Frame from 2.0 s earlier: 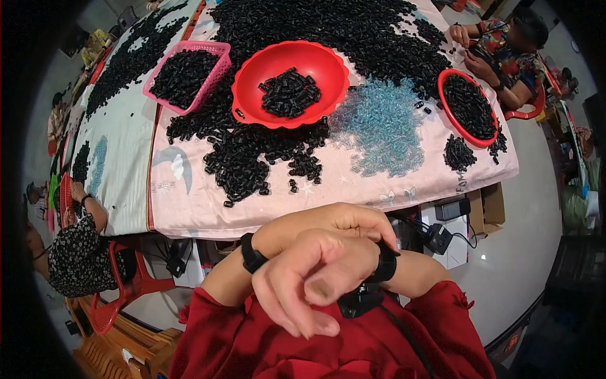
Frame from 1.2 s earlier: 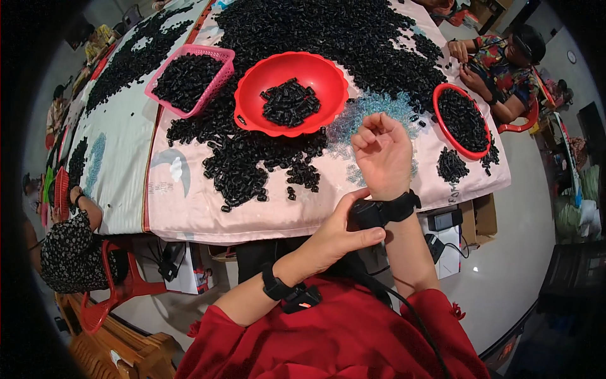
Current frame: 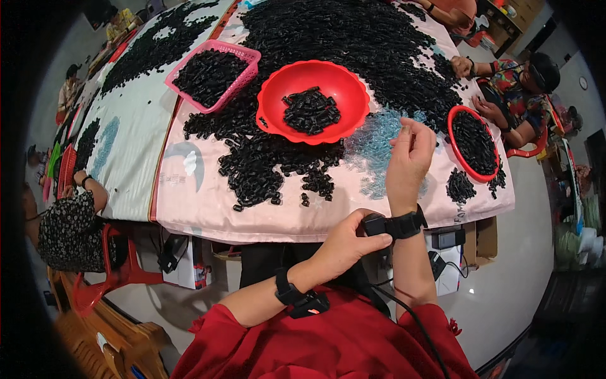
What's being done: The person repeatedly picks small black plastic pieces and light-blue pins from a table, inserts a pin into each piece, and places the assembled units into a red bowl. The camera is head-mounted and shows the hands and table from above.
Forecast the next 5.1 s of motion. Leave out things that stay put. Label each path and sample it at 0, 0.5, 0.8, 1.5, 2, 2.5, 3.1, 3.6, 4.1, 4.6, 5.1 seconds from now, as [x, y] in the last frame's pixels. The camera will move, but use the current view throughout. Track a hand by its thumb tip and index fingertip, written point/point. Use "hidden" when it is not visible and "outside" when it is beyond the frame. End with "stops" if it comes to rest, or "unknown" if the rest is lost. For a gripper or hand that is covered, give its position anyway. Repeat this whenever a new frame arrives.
small black plastic tube piece: hidden hidden hidden hidden hidden hidden hidden [329, 217] [327, 221] [319, 228] [320, 238]
light-blue pin: hidden hidden hidden hidden hidden hidden [351, 193] [331, 215] hidden hidden hidden
left hand: [387, 239]/[383, 219] [337, 237]/[339, 235] [339, 245]/[343, 243] [334, 236]/[337, 235] [335, 230]/[336, 224] [295, 173]/[293, 163] [314, 205]/[314, 199] [323, 220]/[331, 214] [322, 223]/[328, 218] [314, 231]/[320, 227] [317, 243]/[320, 237]
right hand: [406, 127]/[401, 120] [375, 182]/[374, 179] [369, 194]/[375, 186] [361, 172]/[364, 169] [365, 189]/[369, 186] [360, 189]/[358, 179] [356, 197]/[353, 192] [338, 215]/[332, 207] [334, 226]/[327, 216] [331, 218]/[324, 207] [315, 211]/[313, 204]

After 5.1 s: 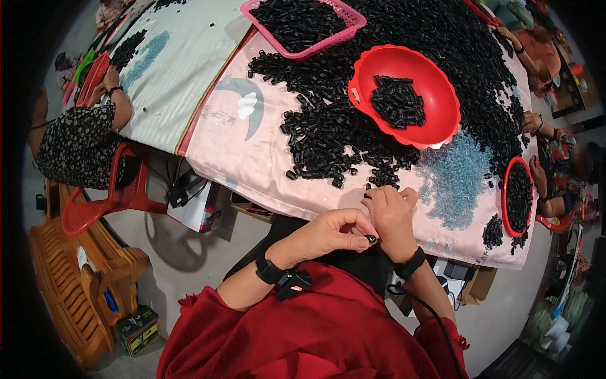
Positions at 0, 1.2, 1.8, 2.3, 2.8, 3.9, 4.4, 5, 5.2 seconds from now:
small black plastic tube piece: [371, 239] [374, 217] [374, 220] [376, 223] [377, 222] [381, 230] stops
small black plastic cap: [366, 195] [379, 213] [378, 219] [379, 221] [380, 220] [383, 228] stops
left hand: [367, 243]/[370, 237] [370, 220]/[376, 214] [368, 222]/[374, 222] [373, 227]/[376, 224] [370, 223]/[378, 223] [374, 231]/[374, 240] [374, 233]/[373, 239] [378, 230]/[382, 234] [378, 234]/[382, 237]
right hand: [367, 205]/[369, 198] [382, 216]/[384, 211] [381, 229]/[380, 213] [383, 225]/[384, 217] [375, 237]/[382, 218] [378, 242]/[386, 227] [378, 243]/[386, 226] [385, 240]/[387, 224] [391, 232]/[390, 224]

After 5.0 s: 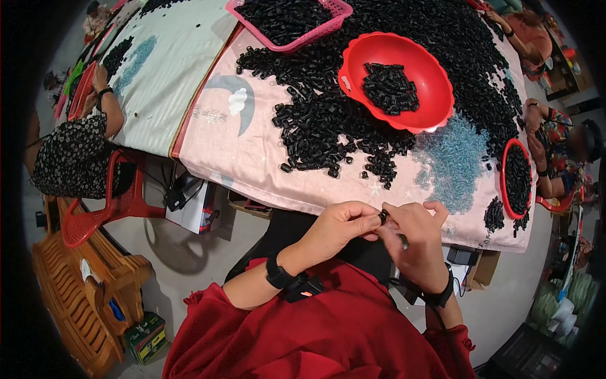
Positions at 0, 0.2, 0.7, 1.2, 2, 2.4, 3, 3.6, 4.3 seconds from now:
small black plastic tube piece: [383, 217] [385, 220] [385, 220] [383, 227] [376, 215] [372, 209] [371, 221] [392, 221] [411, 242]
left hand: [377, 218]/[382, 222] [378, 222]/[382, 225] [378, 221]/[380, 228] [378, 224]/[380, 231] [379, 222]/[380, 231] [368, 206]/[378, 205] [362, 216]/[374, 223] [414, 238]/[416, 220] [431, 255]/[428, 249]
right hand: [386, 228]/[386, 211] [391, 220]/[390, 211] [385, 231]/[389, 214] [373, 239]/[383, 221] [368, 242]/[383, 225] [433, 186]/[435, 171] [438, 167]/[439, 164] [445, 141]/[441, 140] [446, 148]/[441, 149]

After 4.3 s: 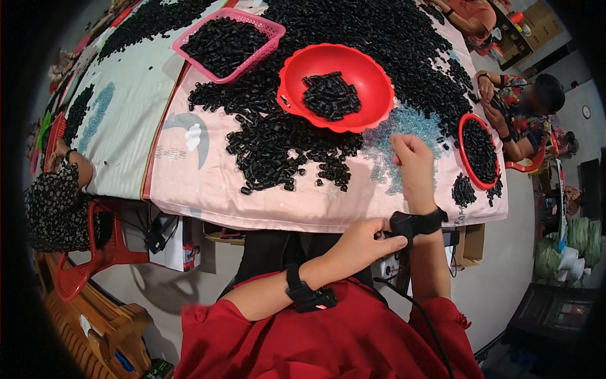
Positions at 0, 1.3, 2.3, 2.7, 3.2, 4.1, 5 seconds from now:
small black plastic tube piece: [379, 235] hidden [315, 217] stops
small black plastic tube piece: hidden [296, 187] [341, 214] [340, 216] [339, 217] [337, 215] [335, 219]
light-blue pin: hidden [372, 180] [344, 213] [342, 214] hidden hidden hidden
left hand: [401, 243]/[398, 238] [295, 194]/[290, 185] [334, 215]/[343, 213] [334, 216]/[343, 213] [332, 218]/[340, 216] stops
right hand: [393, 139]/[390, 141] [376, 190]/[375, 178] [351, 214]/[347, 205] [349, 219]/[344, 212] [345, 216]/[343, 211] [344, 215]/[336, 209] [353, 190]/[335, 167]

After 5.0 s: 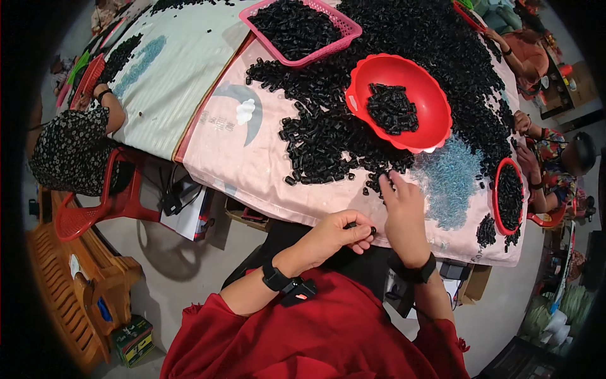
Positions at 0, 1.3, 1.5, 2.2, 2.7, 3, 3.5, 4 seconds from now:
small black plastic cap: hidden [388, 198] [388, 219] [381, 221] [382, 226] [383, 226] [381, 228] [379, 231]
right hand: [395, 206]/[384, 180] [390, 204]/[391, 194] [392, 219]/[388, 209] [383, 225]/[382, 215] [384, 228]/[381, 220] [384, 229]/[382, 220] [374, 240]/[384, 220] [367, 245]/[385, 229]

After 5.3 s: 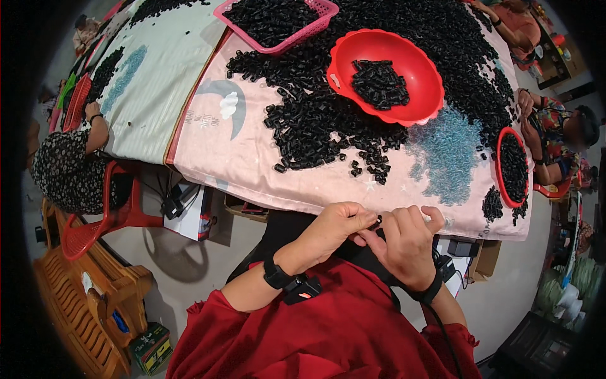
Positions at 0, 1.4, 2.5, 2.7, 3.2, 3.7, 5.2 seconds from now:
left hand: [374, 212]/[376, 223] [378, 224]/[380, 227] [378, 223]/[379, 228] [379, 224]/[380, 229] [379, 228]/[376, 235] [373, 217]/[371, 229] [373, 225]/[364, 237]
right hand: [366, 231]/[384, 228] [391, 219]/[389, 213] [382, 233]/[385, 215] [377, 237]/[386, 217] [374, 240]/[379, 224] [367, 237]/[375, 214] [371, 236]/[380, 233]

